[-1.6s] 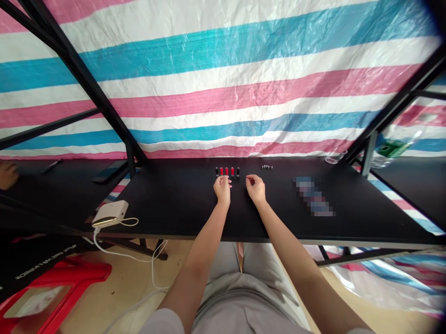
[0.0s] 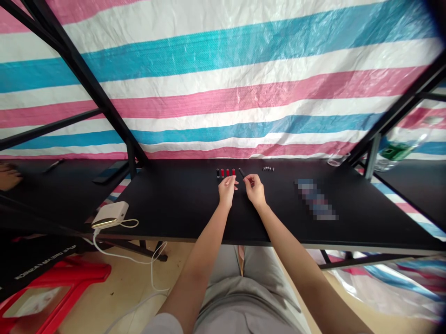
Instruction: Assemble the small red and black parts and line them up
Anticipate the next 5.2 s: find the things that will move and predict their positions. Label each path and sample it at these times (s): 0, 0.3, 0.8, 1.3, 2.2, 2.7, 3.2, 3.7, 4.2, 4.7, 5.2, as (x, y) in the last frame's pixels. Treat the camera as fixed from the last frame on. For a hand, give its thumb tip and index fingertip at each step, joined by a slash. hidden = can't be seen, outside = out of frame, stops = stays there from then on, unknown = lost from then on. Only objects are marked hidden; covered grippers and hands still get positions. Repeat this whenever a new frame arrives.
small black pen part: (242, 173) (238, 180) (237, 181) (236, 182) (240, 182) (244, 173) (246, 163) stops
right hand: (247, 179)/(246, 179) (242, 183)/(241, 179) (242, 183)/(239, 179) (240, 184)/(237, 182) (242, 185)/(240, 184) (244, 176)/(245, 177) (247, 167)/(248, 168) (247, 167)/(248, 168) (250, 170)/(250, 168) (249, 170)/(250, 168) (260, 173)/(261, 171)

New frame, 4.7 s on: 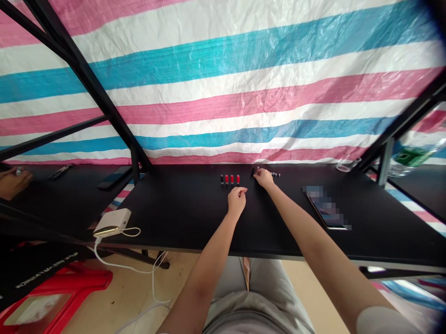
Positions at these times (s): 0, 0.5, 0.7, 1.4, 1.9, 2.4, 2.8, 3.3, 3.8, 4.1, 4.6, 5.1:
small red pen part: (238, 179) (238, 179) (238, 178) (244, 182) (247, 186) (244, 186) (242, 184) (237, 183) (244, 187) (248, 189) (255, 175) (253, 174)
left hand: (241, 192)/(248, 190) (242, 191)/(243, 180) (244, 189)/(238, 174) (241, 181)/(242, 179) (244, 184)/(243, 183) (245, 186)/(245, 186) (243, 184)/(243, 185) (240, 183)/(238, 183) (246, 190)/(247, 187) (243, 194)/(251, 188) (238, 191)/(245, 188) (238, 192)/(245, 188)
right hand: (255, 176)/(255, 173) (267, 180)/(267, 178) (265, 182)/(266, 180) (257, 184)/(257, 182) (253, 185)/(251, 191) (250, 188)/(247, 190) (249, 189)/(247, 189) (248, 191)/(247, 190) (249, 191)/(247, 189) (250, 192)/(248, 191) (254, 177)/(256, 179) (253, 176)/(254, 177)

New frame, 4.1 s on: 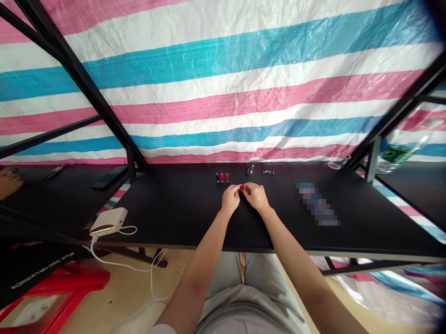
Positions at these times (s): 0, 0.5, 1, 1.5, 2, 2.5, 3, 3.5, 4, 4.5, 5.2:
small red pen part: (242, 186) (248, 173) stops
small red pen part: (227, 177) (227, 177) (227, 177) (227, 177) (227, 177) (227, 177) (227, 176) (236, 182) (231, 182) (230, 181) (236, 184)
clear grey tube: hidden hidden hidden hidden hidden hidden hidden hidden (241, 185) (242, 187) (252, 177)
left hand: (237, 191)/(244, 186) (233, 189)/(239, 186) (233, 189)/(239, 186) (233, 190)/(239, 187) (233, 190)/(239, 187) (237, 189)/(230, 173) (232, 182)/(229, 174) (235, 180)/(236, 180) (237, 182)/(237, 184) (235, 182)/(234, 184) (241, 186)/(240, 186)
right hand: (243, 190)/(242, 189) (248, 175)/(250, 177) (247, 175)/(248, 175) (251, 177)/(251, 175) (249, 177)/(251, 176) (253, 181)/(251, 181) (252, 183)/(249, 183) (244, 184)/(242, 186) (241, 187)/(242, 182) (247, 189)/(246, 187) (253, 180)/(253, 180)

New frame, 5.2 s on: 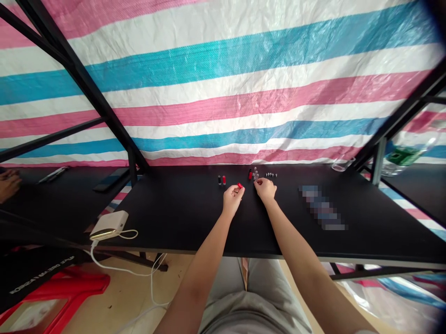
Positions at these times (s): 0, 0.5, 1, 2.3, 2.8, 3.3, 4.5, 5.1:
small red pen part: (240, 186) (247, 186) (250, 177) stops
small red pen part: (224, 180) (224, 180) (224, 180) (224, 178) (225, 181) (237, 183) (228, 180) (229, 179)
left hand: (244, 189)/(243, 188) (247, 189)/(247, 189) (251, 181)/(250, 180) (228, 187)/(224, 174) (226, 183)/(227, 179) (234, 180)/(233, 181) stops
right hand: (256, 182)/(256, 182) (256, 182)/(256, 182) (257, 182)/(257, 181) (256, 184)/(259, 185) (246, 184)/(245, 185) (242, 186)/(240, 185) (241, 187)/(240, 186) (247, 188)/(248, 188)

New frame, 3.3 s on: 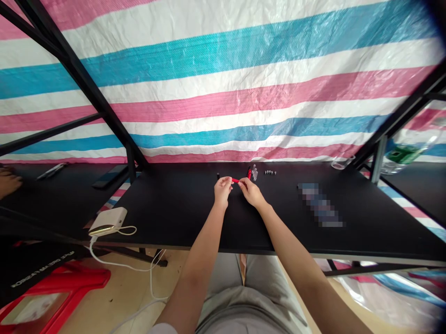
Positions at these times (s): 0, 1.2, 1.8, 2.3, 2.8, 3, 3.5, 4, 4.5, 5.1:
small red pen part: (235, 181) (226, 177) (228, 176) (231, 179) (233, 180) (242, 182) (248, 178) stops
clear grey tube: hidden (236, 181) (241, 181) (253, 178) (256, 179) (255, 179) (256, 179) (255, 178) (255, 178) hidden
left hand: (232, 177)/(231, 179) (231, 177)/(230, 179) (233, 178)/(231, 180) (237, 180)/(234, 181) (239, 182)/(236, 182) (245, 185)/(243, 184) (250, 181)/(250, 181) (251, 182)/(249, 182) (241, 186)/(242, 185) (228, 181)/(213, 174)
right hand: (240, 184)/(238, 183) (239, 184)/(238, 183) (246, 186)/(246, 185) (253, 182)/(253, 182) (256, 182)/(256, 183) (256, 182)/(256, 183) (256, 181)/(256, 183) (255, 181)/(256, 182) (255, 182)/(256, 183) (255, 175)/(260, 179)

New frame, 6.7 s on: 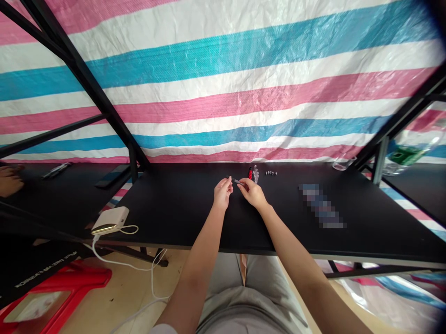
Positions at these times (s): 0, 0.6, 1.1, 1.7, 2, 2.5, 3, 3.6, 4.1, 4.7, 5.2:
small black pen part: (229, 180) (230, 180) (247, 183) (248, 182) (248, 184) hidden hidden hidden hidden hidden hidden
clear grey tube: (238, 182) (244, 181) (254, 183) (255, 184) (255, 184) (255, 184) (253, 189) (252, 189) (252, 188) hidden hidden
left hand: (232, 178)/(230, 179) (234, 179)/(232, 180) (249, 186)/(250, 185) (250, 187)/(247, 177) (249, 186)/(251, 180) (235, 183)/(234, 181) (238, 184)/(238, 182) (235, 186)/(236, 174) (237, 187)/(240, 178) (238, 183)/(237, 182) (229, 181)/(228, 181)
right hand: (240, 186)/(239, 183) (247, 186)/(247, 185) (255, 185)/(256, 187) (255, 187)/(258, 186) (256, 187)/(257, 186) (254, 188)/(253, 188) (249, 189)/(251, 192) (249, 188)/(249, 191) (248, 187)/(248, 189) (243, 190)/(243, 189) (245, 189)/(243, 187)

